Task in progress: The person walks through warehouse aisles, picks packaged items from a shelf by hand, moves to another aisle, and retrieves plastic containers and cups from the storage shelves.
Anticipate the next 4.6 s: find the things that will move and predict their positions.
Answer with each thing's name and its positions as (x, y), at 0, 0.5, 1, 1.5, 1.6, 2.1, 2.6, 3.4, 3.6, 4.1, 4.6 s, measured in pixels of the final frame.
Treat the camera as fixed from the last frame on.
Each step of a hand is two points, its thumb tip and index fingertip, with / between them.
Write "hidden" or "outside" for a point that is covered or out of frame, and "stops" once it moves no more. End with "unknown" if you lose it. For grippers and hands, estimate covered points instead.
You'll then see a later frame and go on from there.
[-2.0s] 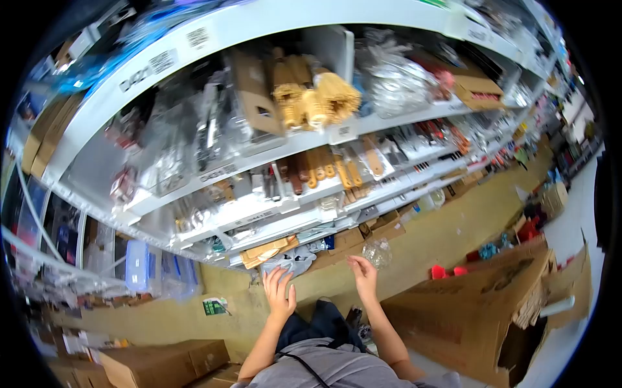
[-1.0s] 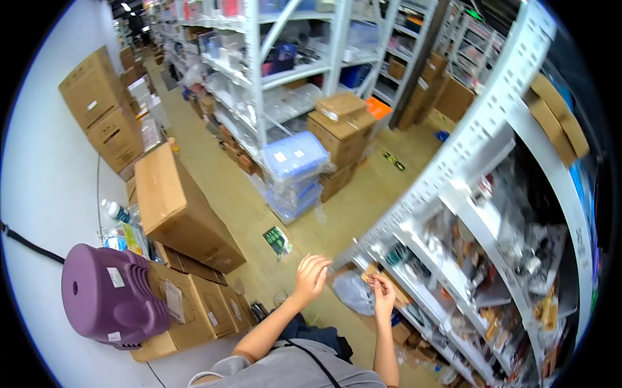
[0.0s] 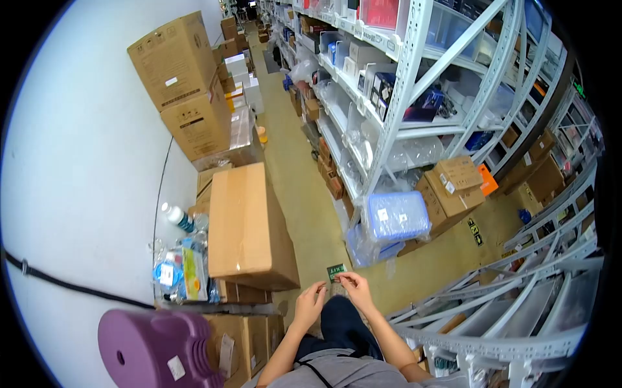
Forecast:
right hand: (342, 277)/(338, 275) (375, 214)/(371, 213) (343, 160)/(340, 159) (321, 130)/(319, 132) (322, 129)/(320, 131) (327, 115)/(326, 118) (328, 118)/(327, 120) (355, 140)/(356, 143) (358, 141)/(358, 145) (369, 142)/(371, 147) (382, 141)/(387, 146)

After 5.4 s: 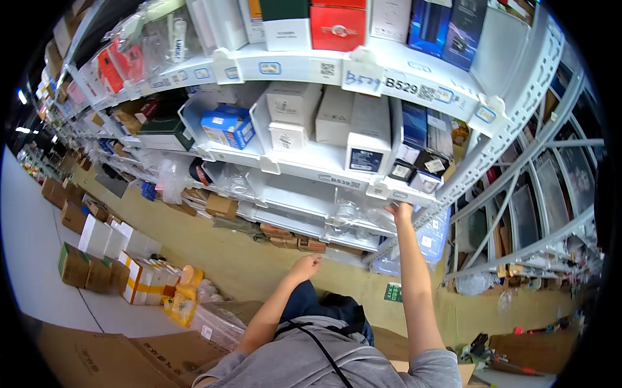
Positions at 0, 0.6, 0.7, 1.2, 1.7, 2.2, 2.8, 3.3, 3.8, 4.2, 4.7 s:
bagged clear container with white lid: (379, 212) (361, 243) (353, 262) (348, 268) (321, 264) (347, 225) (346, 225) (318, 252) (329, 256) (324, 257) (327, 263)
bagged clear container with white lid: hidden (388, 217) (388, 217) (388, 217) (388, 217) (388, 217) (388, 217) (388, 217) (388, 220) (389, 221) (393, 253)
left hand: (320, 264)/(320, 257) (314, 236)/(309, 232) (308, 235)/(302, 228) (351, 271)/(354, 258) (320, 260)/(315, 251) (338, 251)/(327, 240) (343, 251)/(335, 241) (310, 264)/(305, 256) (318, 275)/(312, 271) (314, 264)/(308, 258) (330, 261)/(342, 243)
right hand: (400, 192)/(398, 191) (394, 253)/(388, 257) (390, 261)/(386, 266) (361, 274)/(364, 263) (380, 221)/(374, 225) (365, 247)/(348, 257) (363, 235)/(350, 236) (367, 212)/(372, 201) (364, 209)/(366, 195) (376, 224)/(386, 219) (392, 267)/(391, 257)

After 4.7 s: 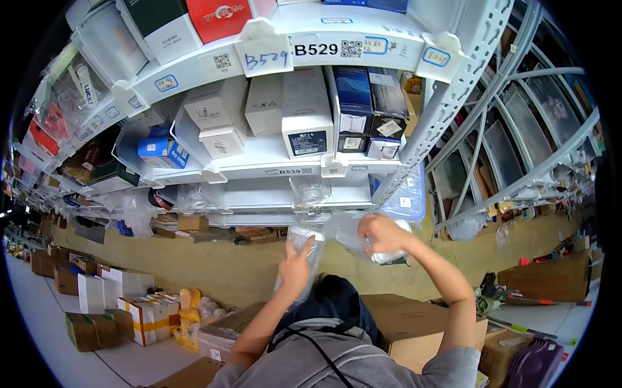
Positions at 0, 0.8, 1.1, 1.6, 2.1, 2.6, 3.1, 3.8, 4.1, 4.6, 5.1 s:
bagged clear container with white lid: (299, 262) (289, 257) (288, 253) (271, 271) (257, 277) (254, 273) (258, 272) (258, 270) stops
bagged clear container with white lid: (364, 237) (341, 269) (342, 262) (312, 264) (295, 266) (295, 263) (301, 266) stops
bagged clear round pitcher: (310, 191) (310, 191) (310, 191) (310, 191) (310, 191) (307, 192) (304, 187) (304, 187) (301, 190) (308, 190) (343, 207)
left hand: (302, 258)/(309, 237) (325, 270)/(316, 249) (319, 270)/(314, 253) (298, 274)/(288, 262) (279, 284)/(266, 275) (279, 281)/(267, 272) (285, 281)/(274, 271) stops
right hand: (369, 250)/(366, 238) (332, 251)/(330, 254) (332, 257)/(331, 256) (344, 198)/(344, 201) (326, 189)/(328, 186) (326, 199)/(328, 195) (326, 186)/(327, 187) (319, 171)/(319, 167) (319, 182)/(318, 178) (331, 175)/(330, 177) (372, 183)/(366, 188)

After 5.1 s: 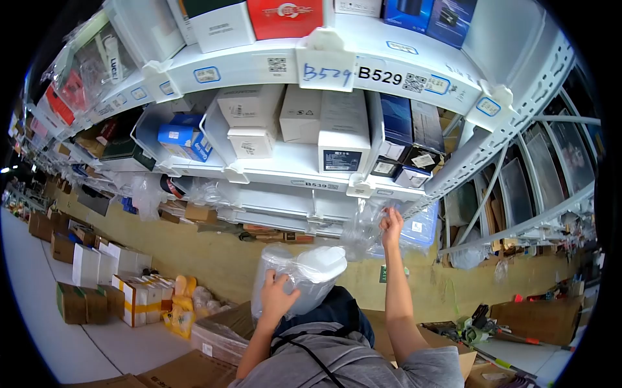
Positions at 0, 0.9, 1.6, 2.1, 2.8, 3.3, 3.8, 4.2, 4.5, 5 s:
bagged clear container with white lid: (271, 275) (256, 278) (247, 285) (253, 280) (255, 279) (255, 272) (279, 262) (302, 266) (308, 265) (317, 271)
bagged clear container with white lid: (313, 276) (297, 266) (287, 280) (296, 277) (298, 278) (302, 273) (321, 261) (352, 255) (358, 254) (359, 252)
bagged clear round pitcher: (364, 229) (374, 262) (342, 212) (341, 212) (327, 204) stops
left hand: (296, 289)/(288, 279) (265, 280)/(253, 274) (267, 291)/(258, 285) (276, 288)/(268, 279) (279, 289)/(270, 281) (284, 284)/(275, 274) (306, 275)/(297, 265) (341, 274)/(333, 264) (350, 273)/(343, 262) (334, 267)/(328, 258)
right hand: (393, 208)/(386, 211) (415, 242)/(405, 252) (358, 220)/(353, 217) (356, 223)/(352, 217) (335, 177)/(340, 170) (333, 187)/(339, 177) (352, 248)/(353, 253) (341, 268)/(343, 273) (348, 262)/(352, 271) (372, 249)/(372, 260)

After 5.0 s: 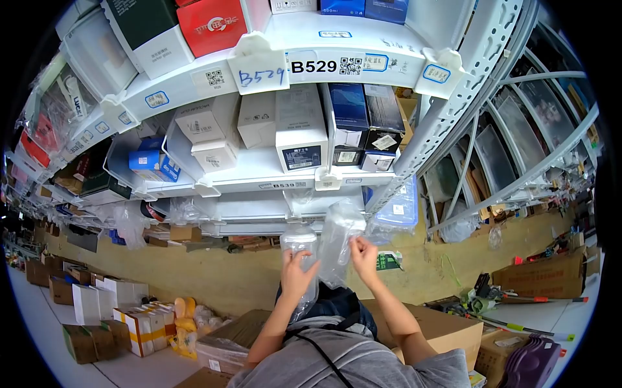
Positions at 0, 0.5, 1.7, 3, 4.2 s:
bagged clear container with white lid: (299, 270) (287, 274) (311, 253) (363, 196) hidden
bagged clear container with white lid: (339, 244) (352, 210) hidden hidden hidden
left hand: (316, 263)/(309, 255) (292, 271)/(294, 265) (315, 266)/(319, 262) (365, 211)/(366, 201) (290, 249)/(286, 239)
right hand: (351, 239)/(353, 250) (361, 206)/(360, 213) (340, 185)/(341, 181) (369, 202)/(368, 194) (299, 248)/(298, 247)

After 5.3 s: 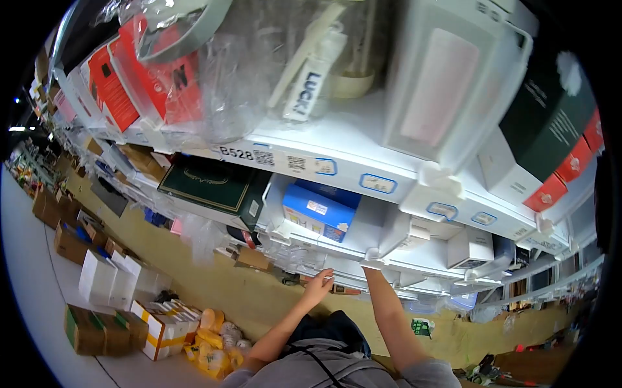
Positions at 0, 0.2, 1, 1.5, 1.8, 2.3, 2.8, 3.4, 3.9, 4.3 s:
translucent cup with pale green lid: hidden hidden hidden (356, 278) (356, 281) (363, 293) (351, 293) (353, 269) (342, 264) (342, 266)
left hand: (333, 280)/(332, 272) (325, 282)/(323, 274) (318, 294)/(318, 287) (338, 281)/(333, 278) (339, 275)/(334, 273) (345, 282)/(342, 274) (333, 278)/(341, 277) (341, 256)/(336, 257) (319, 279)/(311, 276) (294, 250)/(285, 252)
right hand: (370, 242)/(366, 243) (370, 247)/(367, 249) (350, 253)/(350, 259) (352, 297)/(349, 298) (359, 297)/(357, 295) (380, 291)/(369, 284) (368, 293)/(365, 286) (369, 255)/(362, 258) (359, 260)/(354, 259) (361, 277)/(352, 280)

